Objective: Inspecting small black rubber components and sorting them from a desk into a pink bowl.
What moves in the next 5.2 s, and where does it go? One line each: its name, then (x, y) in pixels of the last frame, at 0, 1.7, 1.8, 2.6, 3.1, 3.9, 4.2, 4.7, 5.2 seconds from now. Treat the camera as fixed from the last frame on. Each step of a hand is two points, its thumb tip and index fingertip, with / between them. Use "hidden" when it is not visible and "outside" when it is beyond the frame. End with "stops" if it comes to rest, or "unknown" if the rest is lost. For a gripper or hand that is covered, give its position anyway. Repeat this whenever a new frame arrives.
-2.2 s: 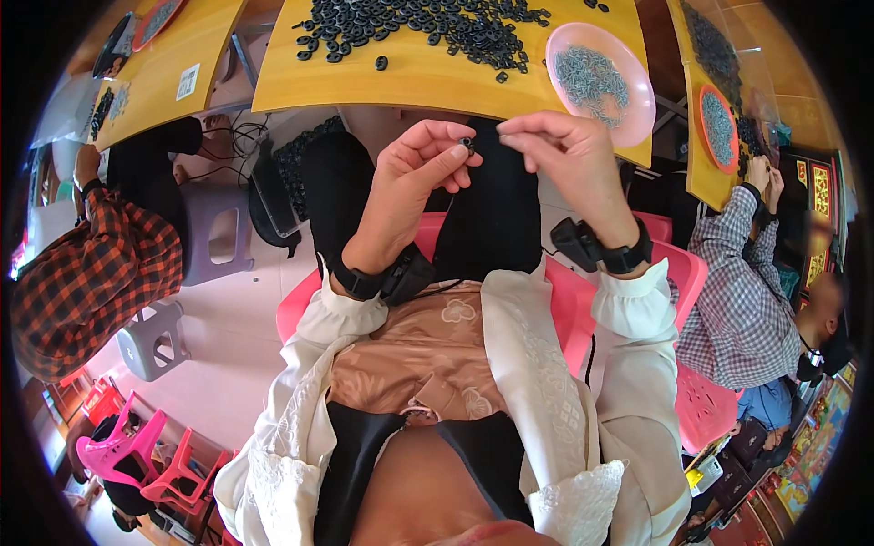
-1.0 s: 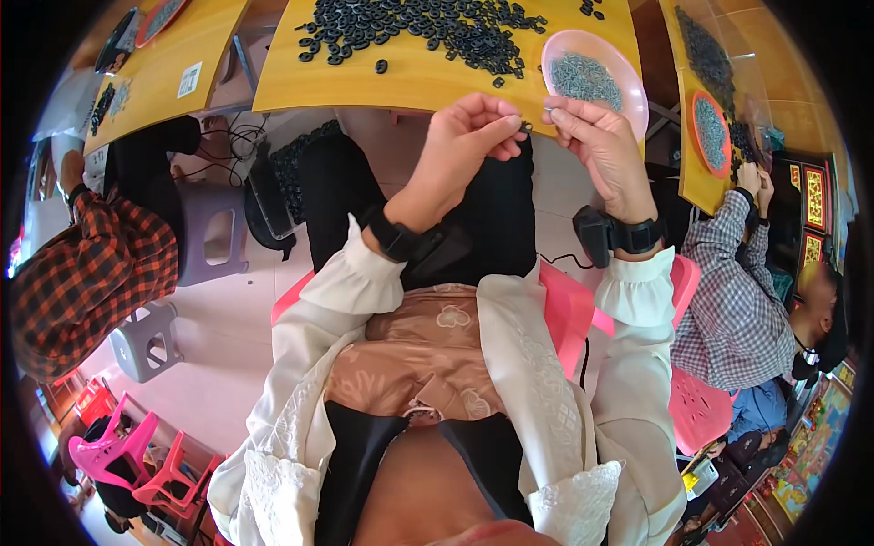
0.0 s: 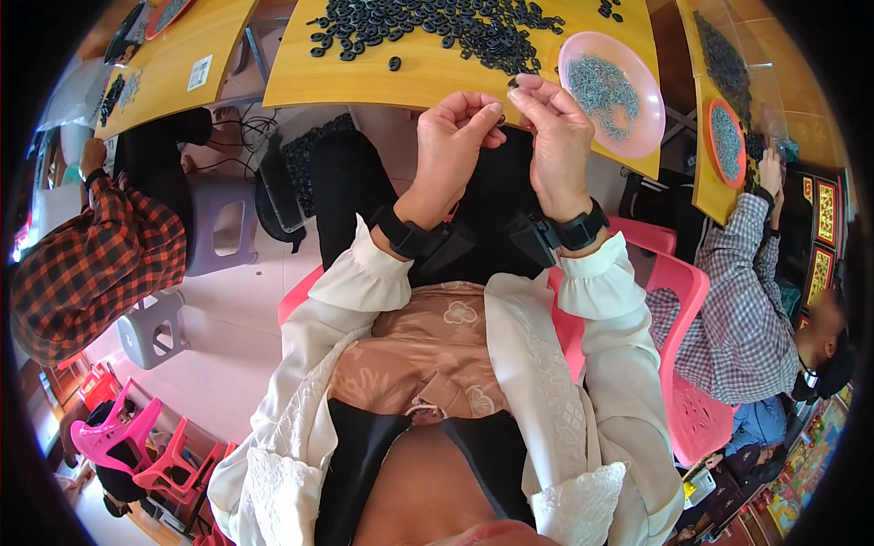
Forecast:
small black square component: (500, 121) hidden hidden (437, 155) (408, 156) (404, 156) (410, 160) stops
right hand: (516, 105)/(517, 91) (718, 455)/(667, 446) (723, 458)/(669, 449) (317, 530)/(326, 494) (414, 155)/(421, 126) (420, 151)/(417, 149) (420, 159)/(418, 159) unknown

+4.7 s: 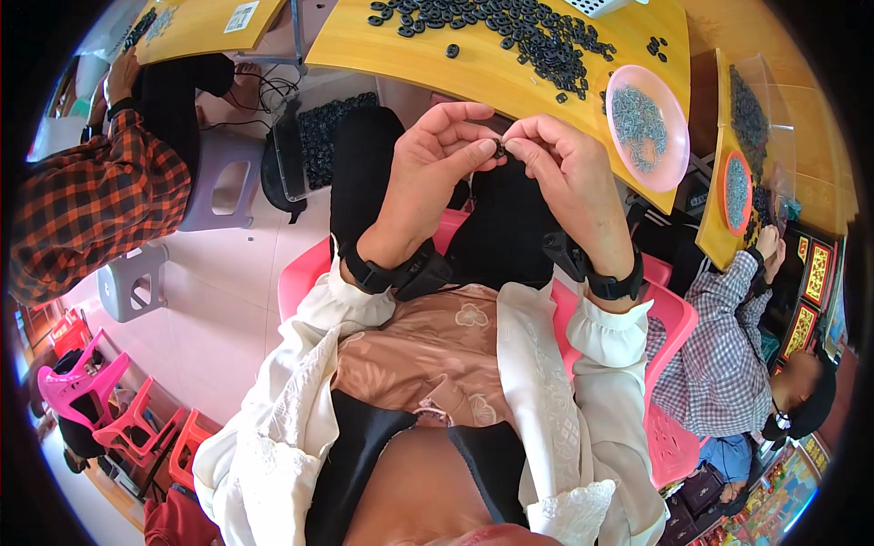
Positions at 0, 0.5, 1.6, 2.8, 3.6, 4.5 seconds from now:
small black square component: (500, 147) (500, 147) (495, 148) (479, 122) (399, 93) (421, 103)
black oval ring component: (452, 51) (452, 51) (452, 51) (452, 51) (463, 53) (457, 93)
left hand: (486, 153)/(486, 120) (488, 153)/(486, 120) (485, 154)/(475, 128) (466, 130)/(473, 123) (387, 107)/(394, 100) (410, 116)/(412, 110)

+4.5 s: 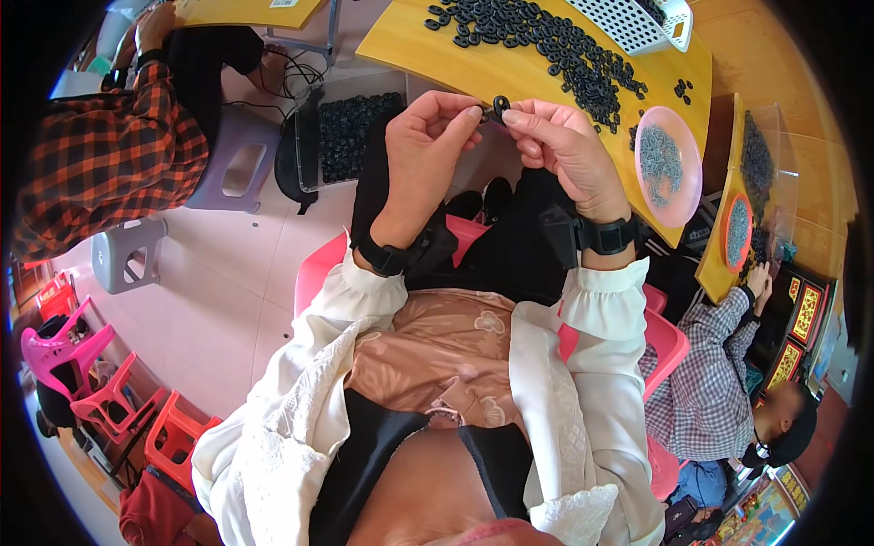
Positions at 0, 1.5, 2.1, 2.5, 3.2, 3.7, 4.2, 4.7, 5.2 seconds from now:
small black square component: (486, 112) (495, 116) (506, 129) (509, 144) (507, 158) (507, 155) (517, 133) (459, 73) hidden
black oval ring component: (501, 106) (500, 113) (512, 128) (516, 147) (518, 160) (521, 156) (529, 133) (452, 70) hidden
left hand: (474, 122)/(475, 117) (484, 130)/(482, 118) (496, 144)/(501, 122) (506, 167)/(521, 146) (509, 184)/(511, 156) (512, 171)/(512, 148) (475, 117)/(506, 123) (459, 133)/(471, 135) (463, 117)/(472, 126)
right hand: (512, 126)/(508, 134) (506, 131)/(503, 136) (521, 148)/(515, 151) (523, 166)/(509, 165) (524, 176)/(504, 174) (526, 172)/(506, 176) (530, 151)/(518, 152) (475, 88)/(466, 92) (557, 149)/(550, 190)

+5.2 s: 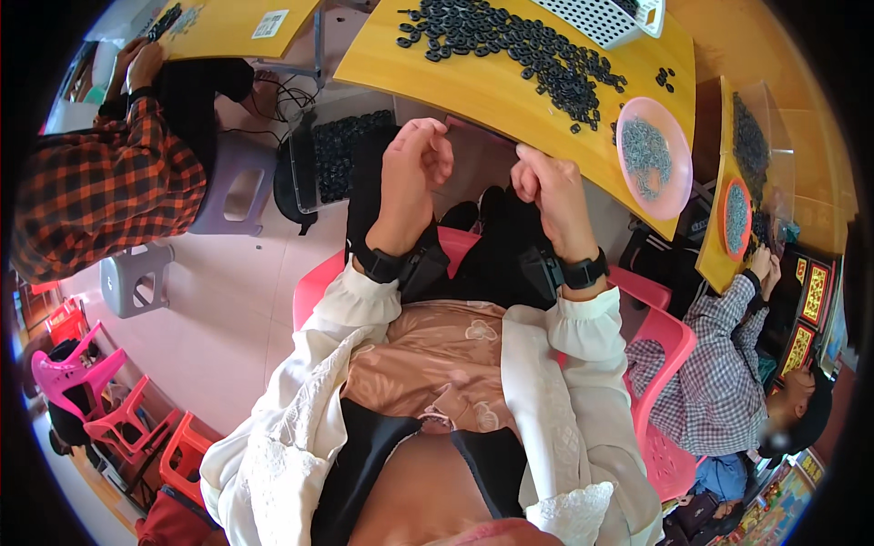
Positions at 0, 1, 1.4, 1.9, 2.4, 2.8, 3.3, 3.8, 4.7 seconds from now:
left hand: (430, 138)/(440, 145) (576, 158)/(586, 139) (575, 166)/(591, 151) (599, 203)/(598, 206) (605, 213)/(600, 222) (620, 194)/(616, 208) (639, 142)/(632, 134) (630, 145)/(627, 144) (589, 173)/(581, 167)
right hand: (524, 158)/(522, 199) (602, 210)/(591, 239) (617, 214)/(603, 241) (633, 218)/(627, 210) (631, 228)/(626, 222) (644, 211)/(638, 209) (647, 203)/(641, 200) (649, 207)/(643, 205) (640, 240)/(633, 236)

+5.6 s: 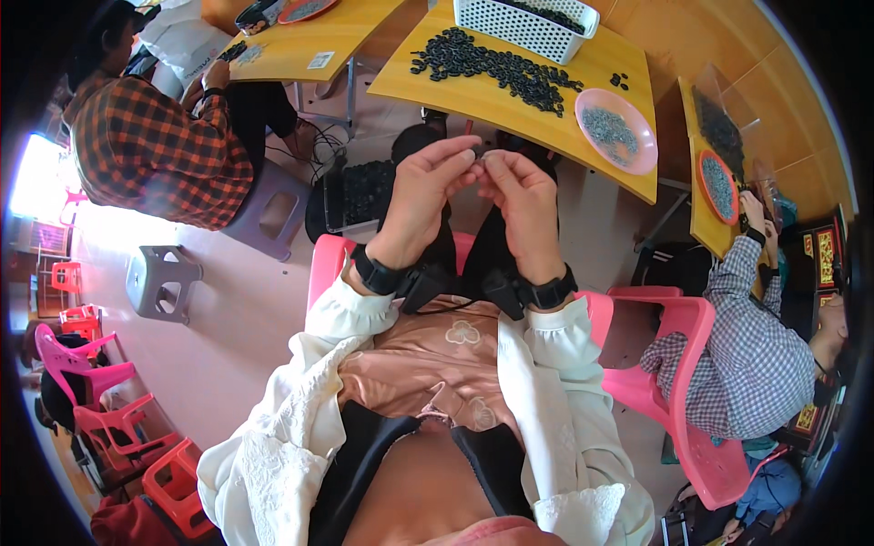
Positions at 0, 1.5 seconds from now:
small black square component: (479, 152) (476, 172)
left hand: (467, 167)/(474, 152) (454, 188)/(460, 179)
right hand: (494, 169)/(483, 168) (486, 189)/(473, 186)

